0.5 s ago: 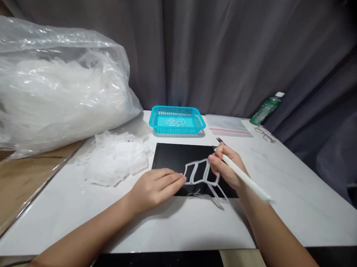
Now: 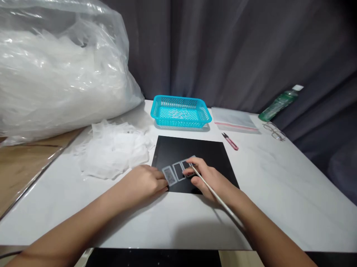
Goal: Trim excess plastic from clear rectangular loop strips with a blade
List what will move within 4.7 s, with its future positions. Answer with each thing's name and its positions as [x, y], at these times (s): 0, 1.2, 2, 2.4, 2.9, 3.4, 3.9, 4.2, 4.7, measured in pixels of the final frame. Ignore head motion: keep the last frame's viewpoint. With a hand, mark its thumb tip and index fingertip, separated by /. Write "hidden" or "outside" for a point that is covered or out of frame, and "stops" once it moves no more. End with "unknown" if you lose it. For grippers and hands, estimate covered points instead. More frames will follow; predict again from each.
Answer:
blade with long white handle: [215, 194] [190, 164] [194, 169] [194, 169] [198, 199] [199, 203] [199, 168] [207, 166] [221, 162]
strip of clear rectangular loops: [180, 171] [180, 167] [180, 166] [181, 166] [183, 166] [183, 166] [180, 164] [180, 162] [185, 167]
right hand: [191, 178]/[187, 169] [173, 181]/[175, 185] [174, 182]/[173, 189] [174, 182]/[176, 189] [176, 189]/[172, 193] [178, 184]/[174, 190] [176, 175]/[173, 178] [177, 168]/[173, 169] [196, 148]/[194, 145]

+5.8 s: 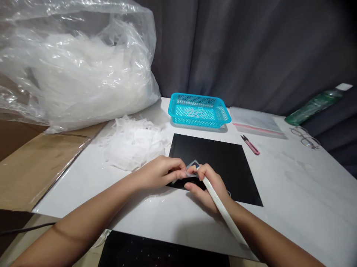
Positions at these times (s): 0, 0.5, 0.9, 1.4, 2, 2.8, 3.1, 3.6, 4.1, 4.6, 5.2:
blade with long white handle: [220, 205] [238, 191] [237, 190] [235, 200] [281, 187] [233, 202] [232, 203] [233, 203] [238, 203] [252, 198] [243, 191]
strip of clear rectangular loops: [192, 169] [190, 195] [188, 194] [190, 196] [201, 163] [197, 174] [193, 173] [191, 173] [196, 174] [193, 177] [189, 180]
left hand: [185, 175]/[185, 177] [191, 185]/[191, 184] [193, 185]/[191, 186] [189, 174]/[187, 180] [192, 177]/[191, 182] [201, 180]/[201, 171] [195, 169]/[191, 171] [198, 183]/[184, 181] [197, 176]/[196, 170] [191, 169]/[187, 180] [193, 165]/[187, 179]
right hand: [188, 182]/[202, 182] [199, 180]/[212, 179] [198, 182]/[211, 179] [193, 185]/[207, 183] [222, 153]/[241, 149] [201, 173]/[215, 176] [202, 177]/[215, 180] [204, 177]/[220, 181] [207, 175]/[218, 175] [210, 176]/[216, 175] [202, 178]/[205, 178]

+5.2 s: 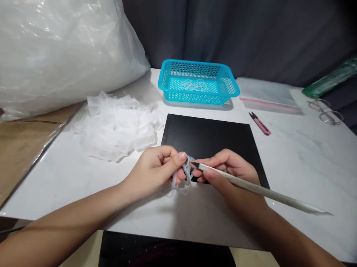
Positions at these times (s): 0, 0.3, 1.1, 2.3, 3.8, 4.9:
blade with long white handle: [259, 191] [257, 200] [224, 210] [259, 184] [228, 178] [219, 187]
strip of clear rectangular loops: [184, 174] [184, 175] [180, 181] [181, 167] [190, 163] [190, 160]
left hand: [189, 155]/[181, 172] [190, 156]/[183, 173] [183, 174]/[191, 156] [168, 162]/[178, 140] [169, 179]/[173, 173] [155, 164]/[150, 165]
right hand: [200, 172]/[205, 170] [197, 179]/[205, 177] [184, 179]/[202, 182] [209, 160]/[225, 156] [225, 162]/[224, 159] [208, 165]/[215, 168]

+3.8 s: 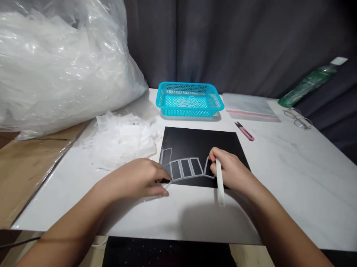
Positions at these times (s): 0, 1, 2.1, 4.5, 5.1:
blade with long white handle: [220, 180] [214, 189] [204, 182] [207, 192] [209, 185]
left hand: [169, 183]/[173, 178] [157, 171]/[152, 172] [165, 187]/[165, 188] [163, 184]/[169, 183] unknown
right hand: [217, 166]/[216, 164] [203, 169]/[209, 172] [179, 181]/[178, 182] stops

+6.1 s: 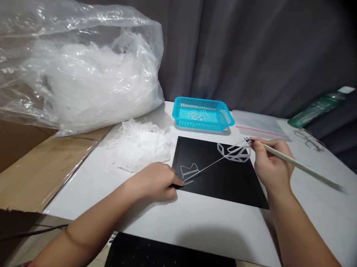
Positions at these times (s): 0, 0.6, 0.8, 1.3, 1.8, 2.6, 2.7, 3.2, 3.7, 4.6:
blade with long white handle: [293, 162] [242, 181] [241, 178] [258, 178] [225, 184] [260, 155] [286, 151] [237, 167] [240, 169] [239, 170]
strip of clear rectangular loops: [234, 151] [197, 176] [197, 176] [199, 180] [199, 185] [207, 174] [201, 170] [190, 181] [186, 194] [186, 194]
single clear rectangular loop: hidden hidden hidden hidden hidden hidden [241, 155] [205, 174] [204, 176] [200, 179]
left hand: [171, 188]/[183, 188] [197, 178]/[200, 167] [194, 170]/[194, 176] [194, 172]/[192, 178] [197, 169]/[200, 165] [192, 174]/[197, 168] [190, 175]/[194, 176] [203, 201]/[205, 161] [206, 195]/[199, 185] [205, 196]/[194, 188]
right hand: [256, 143]/[256, 146] [212, 178]/[214, 181] [214, 175]/[216, 178] [219, 182]/[220, 184] [204, 177]/[207, 188] [233, 153]/[229, 164] [253, 145]/[249, 153] [214, 168]/[210, 172] [213, 171]/[208, 178] [211, 180]/[206, 184]

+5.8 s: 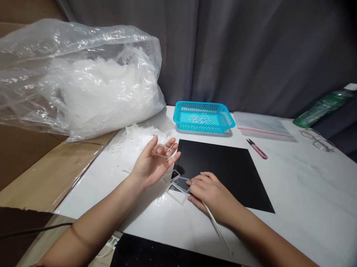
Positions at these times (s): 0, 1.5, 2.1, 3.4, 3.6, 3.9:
blade with long white handle: [215, 222] [222, 206] [239, 203] [211, 229] [221, 209] [302, 169]
strip of clear rectangular loops: [180, 185] [199, 178] [199, 176] [203, 175] [197, 171] [233, 156]
single clear rectangular loop: [165, 151] [188, 151] [192, 147] stops
left hand: [159, 134]/[162, 160] [188, 157]/[193, 149] [184, 190]/[189, 185] [186, 191]/[189, 187] [183, 191]/[189, 187] [183, 190]/[189, 187]
right hand: [190, 197]/[190, 197] [211, 179]/[214, 184] [204, 177]/[206, 174] [199, 191]/[199, 204] [206, 181]/[205, 191] [270, 146]/[269, 150]

